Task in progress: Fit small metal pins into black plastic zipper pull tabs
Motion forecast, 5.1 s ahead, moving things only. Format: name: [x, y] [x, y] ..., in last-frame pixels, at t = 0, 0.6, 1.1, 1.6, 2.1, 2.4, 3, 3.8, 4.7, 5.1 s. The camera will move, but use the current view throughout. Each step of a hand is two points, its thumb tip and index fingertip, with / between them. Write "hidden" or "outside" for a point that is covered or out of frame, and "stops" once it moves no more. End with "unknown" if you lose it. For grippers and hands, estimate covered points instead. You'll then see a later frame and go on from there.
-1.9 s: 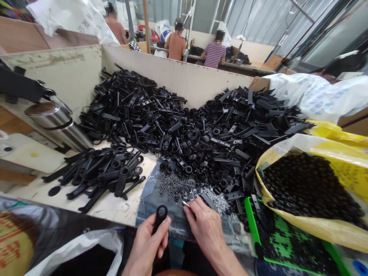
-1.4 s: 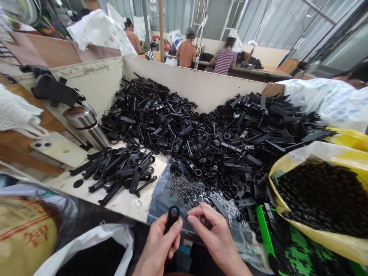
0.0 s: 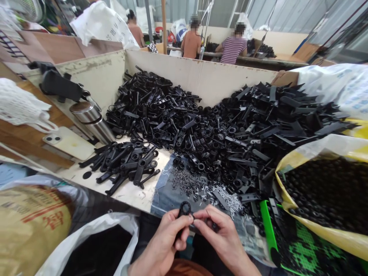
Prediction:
black plastic pull tab with ring end: [183, 215] [186, 219] [185, 217] [181, 218] [179, 214] [179, 213] [180, 214] [172, 203] [174, 199] [177, 199]
flat black plastic cover strip: [223, 201] [223, 201] [223, 201] [223, 201] [223, 201] [223, 201] [223, 201] [222, 197] [179, 205] [181, 208]
left hand: [193, 215]/[188, 220] [191, 226]/[194, 219] [191, 228]/[195, 220] [185, 220]/[185, 232] [183, 216]/[183, 229] [183, 216]/[183, 229] [185, 214]/[186, 226] [178, 203]/[176, 198] [174, 205]/[178, 192] [180, 204]/[182, 195]
right hand: [195, 219]/[193, 221] [199, 217]/[197, 219] [193, 217]/[190, 220] [193, 225]/[183, 223] [202, 231]/[186, 216] [196, 229]/[181, 218] [198, 232]/[184, 221] [230, 206]/[230, 199] [185, 215]/[183, 214] [186, 217]/[181, 214]

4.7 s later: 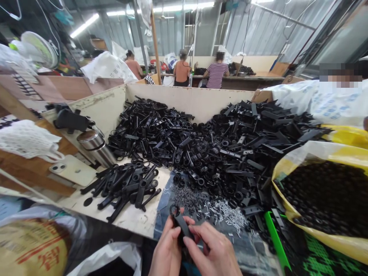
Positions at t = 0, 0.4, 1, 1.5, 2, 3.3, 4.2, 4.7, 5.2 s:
black plastic pull tab with ring end: [177, 219] [180, 219] [195, 232] hidden hidden hidden hidden hidden hidden
black plastic pull tab with ring end: hidden hidden hidden hidden [203, 189] [185, 227] [188, 241] [195, 258] [199, 260]
left hand: [178, 226]/[181, 211] [183, 224]/[185, 214] [194, 245]/[198, 237] [130, 174]/[129, 166] [164, 198]/[166, 192] [195, 228]/[193, 223] [196, 241]/[198, 241] [200, 262]/[202, 254] [199, 266]/[200, 250]
right hand: [190, 236]/[187, 235] [190, 238]/[186, 235] [186, 236]/[186, 230] [196, 184]/[193, 182] [198, 196]/[202, 199] [195, 216]/[187, 217] [202, 234]/[189, 232] [209, 256]/[198, 248] [212, 268]/[201, 253]

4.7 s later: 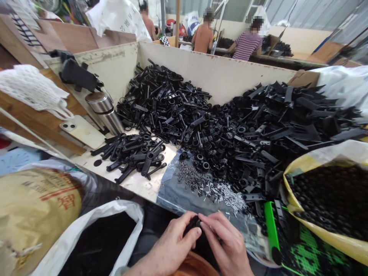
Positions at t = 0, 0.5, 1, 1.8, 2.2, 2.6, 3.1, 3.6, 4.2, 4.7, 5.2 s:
black plastic pull tab with ring end: [193, 225] [196, 227] [189, 225] [179, 221] [179, 225] [178, 193] [177, 187] [174, 208] [175, 203] [177, 197] [177, 199]
small metal pin: hidden hidden hidden hidden hidden hidden hidden hidden hidden [203, 188] [191, 199]
left hand: [197, 228]/[199, 223] [196, 231]/[196, 219] [186, 224]/[196, 209] [186, 213]/[187, 209] [190, 218]/[191, 216] [183, 196]/[183, 198] [185, 187]/[184, 188] [184, 207]/[182, 212] [189, 202]/[184, 209] [190, 197]/[186, 202] [192, 198]/[188, 204]
right hand: [207, 226]/[197, 218] [207, 235]/[200, 222] [198, 212]/[192, 203] [188, 209]/[181, 201] [189, 216]/[181, 205] [208, 199]/[202, 196] [198, 193]/[195, 197] [184, 204]/[184, 213] [205, 193]/[203, 198] [204, 192]/[201, 195] [197, 198]/[195, 203]

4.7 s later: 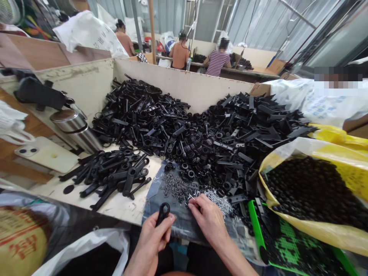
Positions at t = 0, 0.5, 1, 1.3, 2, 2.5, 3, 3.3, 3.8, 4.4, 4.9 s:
black plastic pull tab with ring end: [163, 215] [163, 217] [165, 221] [166, 221] [173, 223] [175, 223] [169, 219] [169, 219] [172, 220] [170, 222] [169, 222]
small metal pin: [190, 199] [178, 215] [177, 221] [177, 220] hidden hidden hidden hidden hidden hidden hidden
left hand: [176, 212]/[174, 219] [177, 214]/[175, 220] [177, 219]/[175, 227] [176, 216]/[171, 225] [184, 233]/[184, 219] [180, 235]/[180, 214] [174, 219]/[175, 231] [174, 220]/[175, 230] [174, 223]/[174, 235] stops
right hand: [192, 203]/[189, 207] [183, 212]/[181, 218] [180, 220]/[178, 227] [180, 221]/[177, 221] [182, 222]/[179, 220] [182, 221]/[180, 231] [183, 232]/[173, 223] [191, 235]/[177, 223] [186, 233]/[173, 228] [189, 240]/[176, 228] [180, 232]/[168, 234]

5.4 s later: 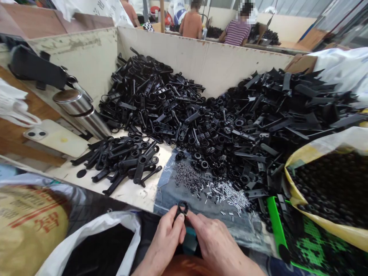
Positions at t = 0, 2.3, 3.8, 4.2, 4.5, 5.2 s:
black plastic pull tab with ring end: [181, 212] [183, 193] [190, 210] [200, 218] [196, 214] [190, 196]
flat black plastic cover strip: hidden [229, 171] [192, 217] hidden hidden hidden
left hand: [186, 212]/[185, 223] [190, 195]/[187, 183] [193, 216]/[190, 196] [198, 229]/[190, 202] [196, 224]/[183, 191] [183, 212]/[177, 200]
right hand: [200, 231]/[185, 217] [235, 176]/[227, 174] [193, 212]/[201, 216] [197, 226]/[197, 222] [191, 218]/[195, 223] [185, 203]/[184, 204]

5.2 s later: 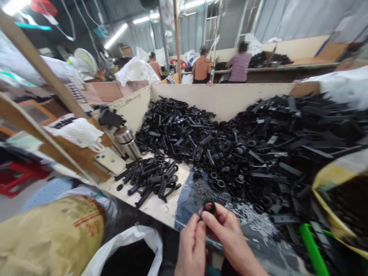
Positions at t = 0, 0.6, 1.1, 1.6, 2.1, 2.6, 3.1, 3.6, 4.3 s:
black plastic pull tab with ring end: [207, 212] [214, 235] [211, 230] [193, 204] [170, 183] hidden hidden hidden hidden
black plastic pull tab with ring end: hidden hidden hidden hidden hidden hidden [198, 158] [206, 209] [205, 212]
left hand: [202, 227]/[197, 217] [216, 241]/[215, 219] [220, 240]/[219, 219] [140, 203]/[142, 197] [152, 199]/[156, 194] [170, 195]/[168, 180] [169, 183]/[169, 171] [200, 205]/[203, 187] [207, 207]/[208, 204]
right hand: [201, 213]/[202, 217] [210, 238]/[215, 248] [207, 237]/[207, 242] [189, 196]/[189, 192] [170, 174]/[173, 168] [194, 157]/[195, 156] [204, 153]/[204, 155] [216, 208]/[217, 213] [215, 206]/[210, 195]

